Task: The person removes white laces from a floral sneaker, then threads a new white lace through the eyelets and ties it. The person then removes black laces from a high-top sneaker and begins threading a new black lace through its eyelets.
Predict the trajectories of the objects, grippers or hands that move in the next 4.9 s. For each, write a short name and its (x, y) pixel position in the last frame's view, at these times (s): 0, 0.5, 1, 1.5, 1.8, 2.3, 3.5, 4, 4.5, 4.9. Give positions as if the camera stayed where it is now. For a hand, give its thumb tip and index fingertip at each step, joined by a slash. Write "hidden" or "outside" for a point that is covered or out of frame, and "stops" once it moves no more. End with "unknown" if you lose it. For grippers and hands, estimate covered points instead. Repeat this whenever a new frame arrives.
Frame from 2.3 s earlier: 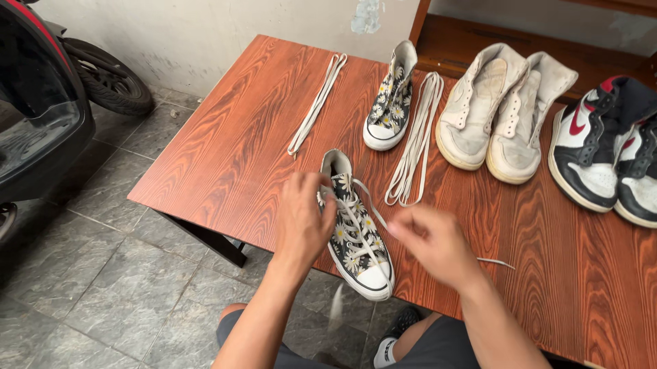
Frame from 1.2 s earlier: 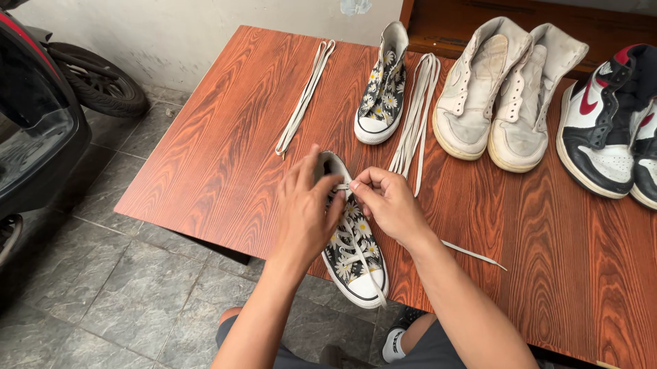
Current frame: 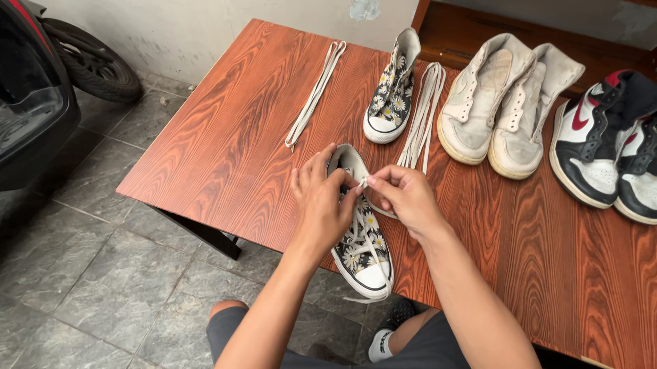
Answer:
black daisy-print high-top sneaker: (360, 236) (363, 235) (350, 220) (353, 233) (353, 231) (354, 232) (355, 233) (352, 225) (352, 225) (346, 224)
white flat shoelace: (362, 225) (366, 226) (355, 233) (356, 227) (352, 225) (353, 227) (353, 226) (355, 218) (350, 235) (349, 221)
left hand: (359, 192)/(350, 184) (361, 197)/(343, 190) (381, 320)/(376, 300) (341, 207)/(336, 207) (334, 220)/(329, 222) (332, 219)/(320, 216) (324, 220)/(318, 213) (289, 223)/(272, 185) (345, 302)/(335, 284) (325, 220)/(321, 218)
right hand: (370, 182)/(369, 187) (371, 180)/(369, 186) (376, 180)/(372, 191) (356, 201)/(358, 206) (362, 209)/(363, 215) (375, 214)/(380, 210) (368, 205)/(372, 199) (421, 225)/(431, 206) (373, 250)/(378, 248) (342, 230)/(364, 206)

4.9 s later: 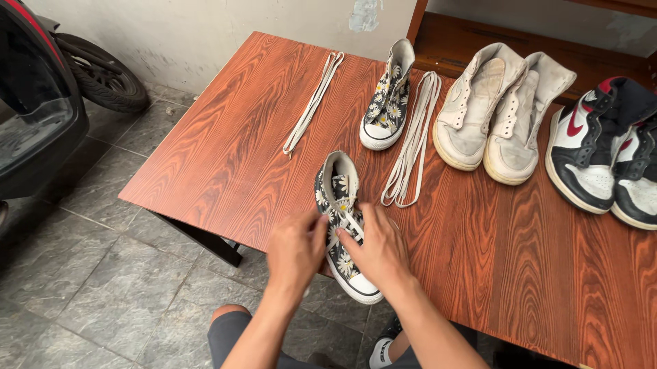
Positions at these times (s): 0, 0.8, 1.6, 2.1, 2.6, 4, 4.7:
white flat shoelace: (346, 221) (345, 240) (349, 228) (349, 228) (350, 227) (358, 239) (355, 251)
left hand: (322, 220)/(318, 217) (325, 207)/(322, 202) (328, 214)/(325, 216) (331, 218)/(322, 217) (328, 220)/(319, 204) (253, 268)/(230, 255) (356, 289)/(347, 282)
right hand: (339, 230)/(361, 206) (367, 273)/(372, 276) (363, 206)/(365, 210) (362, 215)/(365, 207) (370, 217)/(372, 199) (441, 337)/(439, 338) (365, 298)/(366, 288)

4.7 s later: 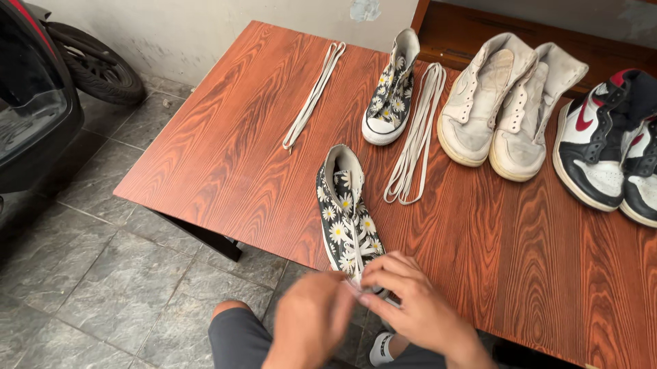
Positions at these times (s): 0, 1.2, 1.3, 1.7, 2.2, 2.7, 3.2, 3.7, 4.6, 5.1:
white flat shoelace: (355, 251) (349, 237) (350, 235) (351, 234) (346, 237) (346, 238) (352, 236) (355, 235) (358, 253) (358, 262)
left hand: (356, 290)/(347, 283) (334, 220)/(328, 221) (335, 221)/(326, 224) (334, 215)/(325, 213) (308, 224)/(302, 218) (326, 229)/(322, 225) (327, 233)/(322, 212) (243, 263)/(227, 253) (334, 270)/(328, 256) (361, 320)/(355, 315)
right hand: (365, 298)/(367, 289) (358, 218)/(359, 221) (361, 219)/(364, 223) (368, 216)/(370, 218) (379, 223)/(378, 222) (367, 224)/(372, 224) (388, 236)/(392, 212) (459, 249)/(465, 254) (377, 266)/(383, 250) (392, 343)/(373, 311)

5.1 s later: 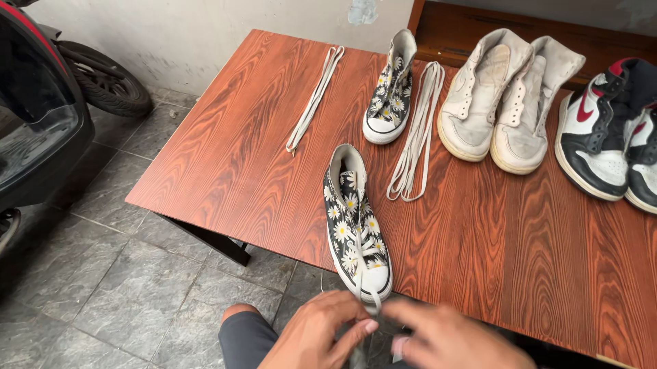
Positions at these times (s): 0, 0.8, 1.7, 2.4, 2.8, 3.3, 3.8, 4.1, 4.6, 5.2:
white flat shoelace: (362, 261) (357, 250) (352, 247) (353, 246) (350, 240) (354, 241) (355, 241) (358, 248) (367, 248) (372, 253)
left hand: (366, 317)/(360, 313) (342, 235)/(332, 239) (324, 231)/(313, 231) (313, 233)/(309, 230) (323, 232)/(319, 215) (230, 238)/(219, 227) (276, 247)/(268, 234) (276, 276)/(267, 266) (337, 259)/(334, 255) (336, 263)/(334, 249)
right hand: (398, 340)/(378, 310) (368, 228)/(375, 230) (381, 234)/(385, 233) (393, 226)/(393, 224) (376, 227)/(376, 210) (477, 236)/(494, 222) (434, 227)/(437, 226) (423, 230)/(422, 233) (414, 228)/(414, 223) (396, 231)/(392, 237)

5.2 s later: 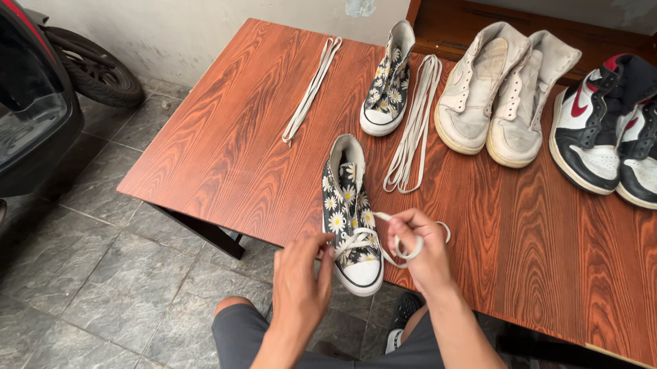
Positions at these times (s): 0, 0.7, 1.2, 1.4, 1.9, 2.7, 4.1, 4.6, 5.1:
black daisy-print high-top sneaker: (350, 217) (350, 217) (347, 216) (348, 216) (339, 208) (339, 226) (315, 155) stops
white flat shoelace: (368, 241) (361, 249) (356, 249) (355, 247) (349, 237) (347, 256) (309, 189) stops
left hand: (331, 252)/(329, 237) (352, 284)/(350, 258) (344, 245)/(343, 237) (339, 239)/(338, 234) (329, 229)/(328, 227) (328, 242)/(320, 242) (291, 175)/(286, 176) (289, 166)/(286, 161) (269, 171)/(269, 156)
right hand: (392, 219)/(388, 225) (380, 260)/(384, 254) (376, 241)/(369, 226) (364, 236)/(363, 231) (364, 230)/(369, 226) (358, 245)/(362, 242) (336, 190)/(341, 194) (337, 186)/(339, 188) (355, 197)/(359, 178)

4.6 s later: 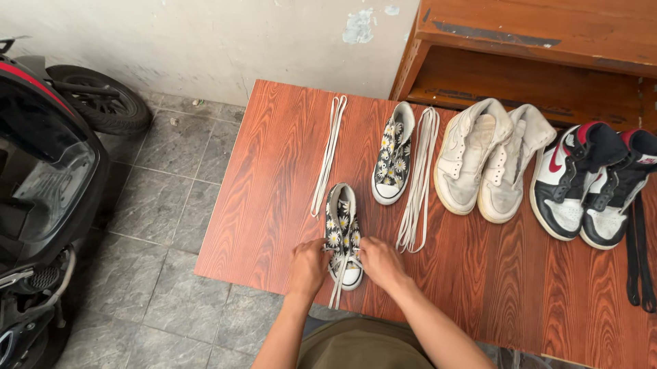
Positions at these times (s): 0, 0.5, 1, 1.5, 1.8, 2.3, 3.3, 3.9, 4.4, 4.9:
left hand: (328, 250)/(324, 243) (314, 255)/(310, 240) (253, 259)/(247, 259) (328, 251)/(326, 245) (267, 247)/(260, 244) (338, 264)/(332, 256) (342, 260)/(342, 252) (337, 261)/(336, 253) (345, 266)/(342, 260) (334, 261)/(331, 261)
right hand: (362, 249)/(364, 249) (377, 257)/(377, 240) (438, 274)/(440, 276) (367, 252)/(370, 253) (444, 259)/(444, 257) (363, 269)/(369, 257) (356, 272)/(358, 273) (354, 263)/(354, 258) (360, 263)/(353, 250) (352, 272)/(364, 266)

